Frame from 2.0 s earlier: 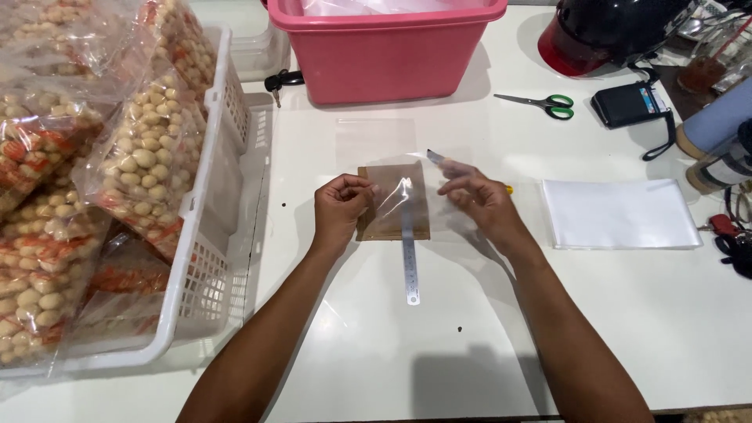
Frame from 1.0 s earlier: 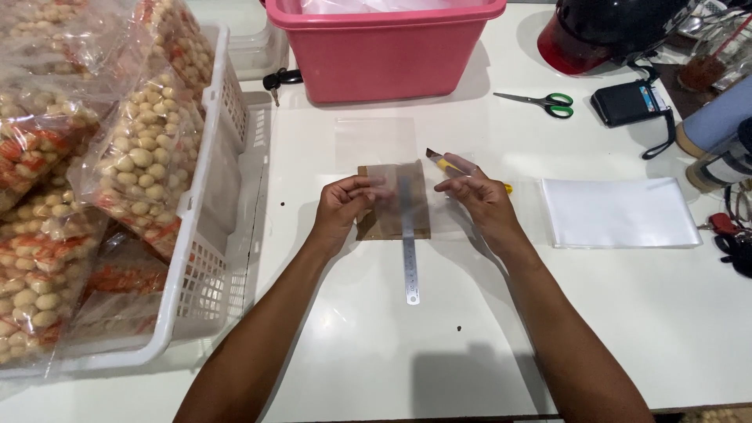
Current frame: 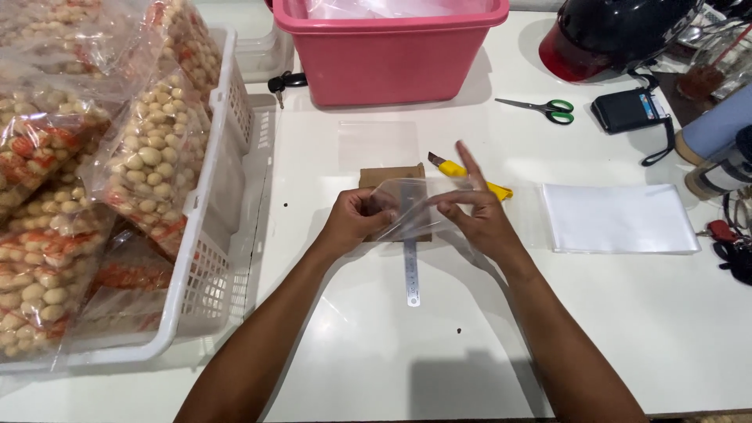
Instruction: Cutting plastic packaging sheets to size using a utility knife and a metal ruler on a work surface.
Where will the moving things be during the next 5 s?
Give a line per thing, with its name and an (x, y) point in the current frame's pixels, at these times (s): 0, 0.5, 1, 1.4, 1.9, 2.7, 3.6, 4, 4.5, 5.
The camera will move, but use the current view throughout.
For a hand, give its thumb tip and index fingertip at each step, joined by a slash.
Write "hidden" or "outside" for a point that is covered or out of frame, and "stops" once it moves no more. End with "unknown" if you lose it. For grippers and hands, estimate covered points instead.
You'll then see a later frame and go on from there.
clear plastic sheet: (409, 210) (408, 221) (418, 200) (410, 209) (410, 201) (413, 208) (409, 230) (408, 215) (408, 203) (402, 186)
left hand: (397, 222)/(397, 212) (405, 225)/(401, 216) (385, 209)/(395, 183) (400, 214)/(400, 202) (397, 201)/(392, 192) (390, 196)/(385, 188) (394, 202)/(396, 195) (384, 188)/(382, 178) (390, 196)/(388, 187) (373, 185)/(369, 177)
right hand: (435, 207)/(425, 200) (421, 221)/(418, 216) (451, 186)/(443, 182) (420, 214)/(420, 187) (435, 199)/(445, 188) (445, 206)/(455, 173) (448, 210)/(447, 203) (435, 214)/(437, 195) (435, 212)/(440, 186) (456, 188)/(462, 166)

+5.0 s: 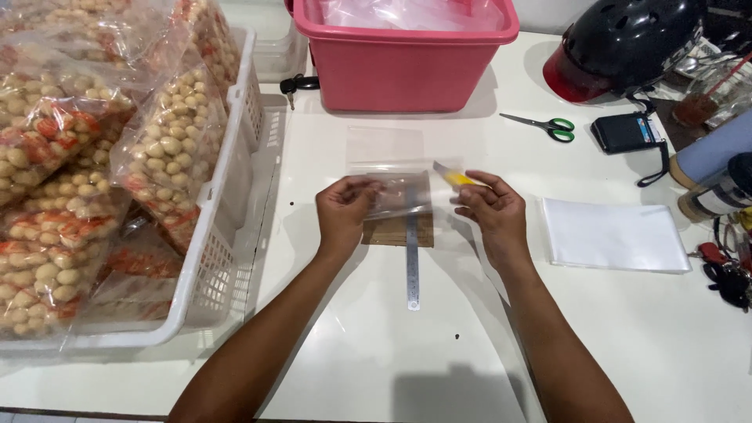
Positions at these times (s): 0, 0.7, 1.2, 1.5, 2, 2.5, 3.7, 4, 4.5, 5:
clear plastic sheet: (409, 190) (420, 196) (406, 185) (419, 202) (417, 200) (416, 202) (440, 28) (429, 6) hidden hidden
metal ruler: (411, 248) (411, 248) (411, 248) (411, 248) (411, 248) (411, 248) (411, 248) (411, 248) (411, 248) (409, 297)
left hand: (381, 188)/(378, 179) (392, 204)/(390, 201) (387, 192)/(383, 186) (400, 202)/(392, 187) (397, 198)/(390, 188) (397, 198)/(392, 193) (386, 186)/(390, 193) (385, 187)/(391, 189) (382, 192)/(388, 189) (382, 218)/(387, 193)
right hand: (461, 195)/(468, 175) (404, 216)/(401, 217) (452, 196)/(456, 187) (460, 195)/(465, 186) (430, 219)/(430, 204) (418, 222)/(419, 220) (477, 10)/(495, 16) outside (421, 230)/(417, 208) (402, 322)/(398, 276)

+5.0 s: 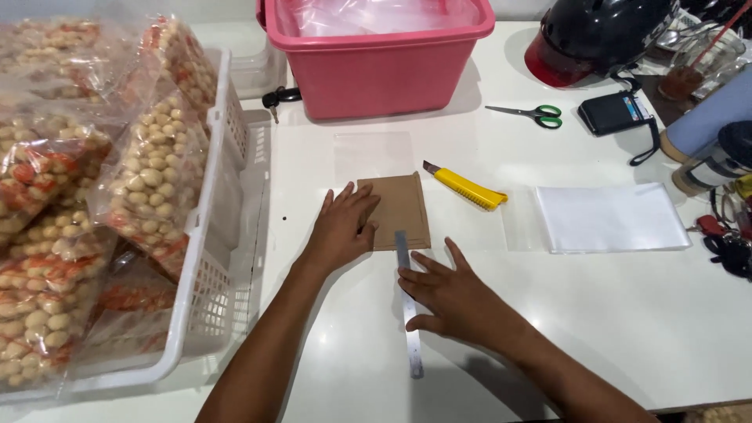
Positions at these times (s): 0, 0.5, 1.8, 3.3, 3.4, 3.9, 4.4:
clear plastic sheet: (488, 220) (479, 221) (410, 217) (413, 217) (411, 217) (393, 215) (391, 215)
metal ruler: (409, 303) (404, 320) (404, 320) (404, 320) (404, 320) (405, 331) (423, 332)
left hand: (375, 224)/(378, 198) (392, 233)/(378, 199) (387, 250)/(364, 182) (374, 212)/(384, 185) (379, 216)/(389, 191) (393, 227)/(398, 206) (392, 225)/(396, 206)
right hand: (405, 328)/(397, 281) (451, 252)/(453, 216) (404, 229)/(400, 202) (372, 231)/(372, 194) (389, 235)/(391, 202) (406, 419)/(393, 343) (435, 378)/(430, 360)

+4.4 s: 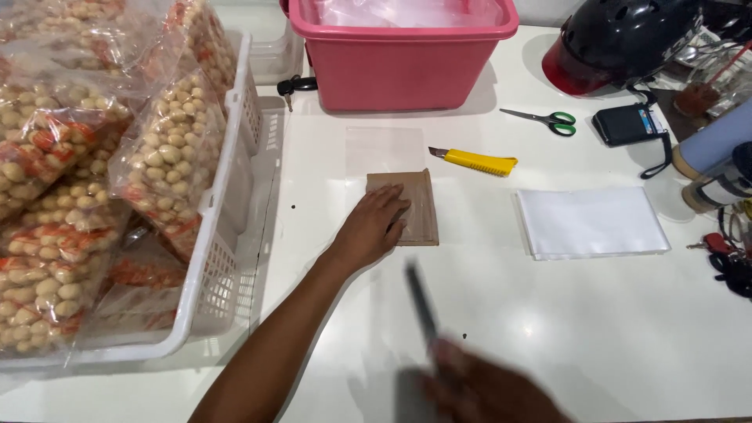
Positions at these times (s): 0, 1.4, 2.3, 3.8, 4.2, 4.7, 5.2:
metal ruler: (430, 329) (425, 211) stops
yellow utility knife: (475, 161) (475, 161) (475, 161) (476, 148) (468, 200) (441, 208) (450, 199)
left hand: (402, 222)/(407, 203) (415, 208)/(424, 180) (431, 229)/(424, 185) (427, 236)/(420, 184) (428, 236)/(420, 186) (427, 240)/(421, 186) (426, 242)/(422, 186)
right hand: (436, 376)/(431, 358) (421, 248)/(418, 216) (448, 229)/(449, 197) (469, 157)/(474, 146) (470, 192)/(464, 170) (442, 214)/(438, 189) (449, 202)/(440, 181)

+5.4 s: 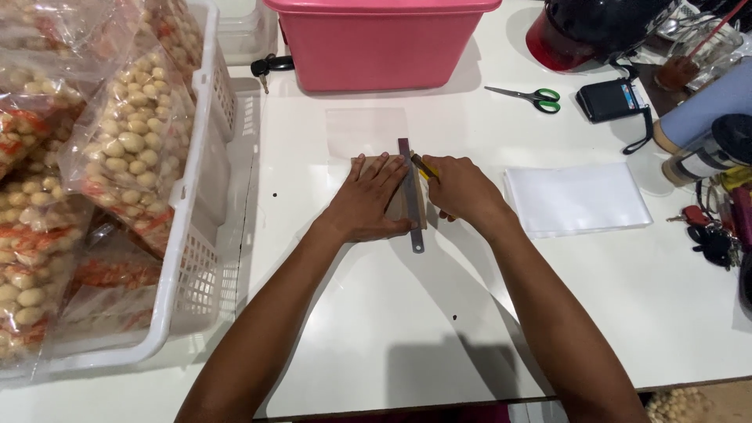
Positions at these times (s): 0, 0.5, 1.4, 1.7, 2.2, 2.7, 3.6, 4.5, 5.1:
clear plastic sheet: (383, 195) (383, 195) (383, 195) (383, 195) (383, 195) (383, 195) (383, 195) (383, 195) (359, 196)
yellow utility knife: (438, 180) (442, 256) (427, 203) (450, 267) (463, 139) (463, 129) (432, 184) (480, 161) (498, 157)
right hand: (434, 182)/(424, 162) (449, 257)/(434, 235) (426, 213)/(416, 188) (458, 269)/(436, 240) (419, 164)/(448, 138) (420, 158)/(447, 130) (434, 190)/(427, 168) (439, 179)/(478, 134) (460, 176)/(497, 132)

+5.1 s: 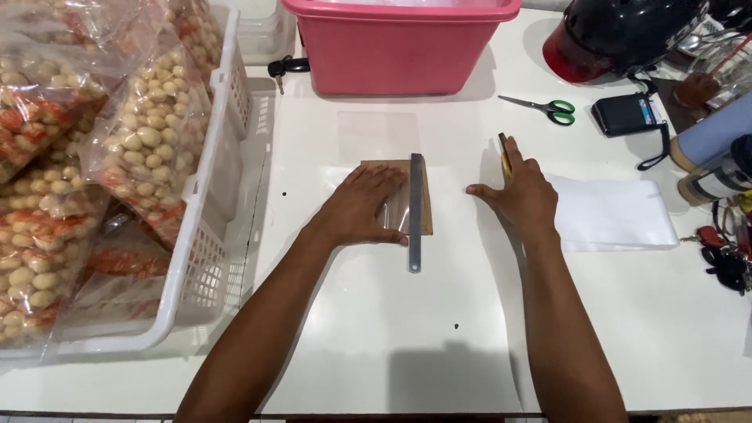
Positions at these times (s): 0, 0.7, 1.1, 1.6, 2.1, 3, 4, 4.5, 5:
clear plastic sheet: (368, 201) (381, 196) (378, 198) (386, 186) (393, 178) (393, 172) (414, 194) (416, 191) (417, 184)
yellow utility knife: (509, 169) (476, 177) stops
left hand: (414, 246)/(407, 178) (429, 214)/(417, 145) (432, 224)/(423, 151) (410, 190)/(355, 133) (371, 180)/(352, 155) (362, 166)/(366, 157) (376, 177)/(378, 169) (378, 177)/(375, 176) (377, 172)/(381, 170)
right hand: (470, 186)/(509, 144) (451, 173)/(444, 158) (415, 198)/(411, 200) (424, 192)/(426, 181) (434, 186)/(434, 174) (422, 299)/(392, 281) (450, 178)/(461, 173) (455, 178)/(461, 168) (453, 177)/(450, 176)

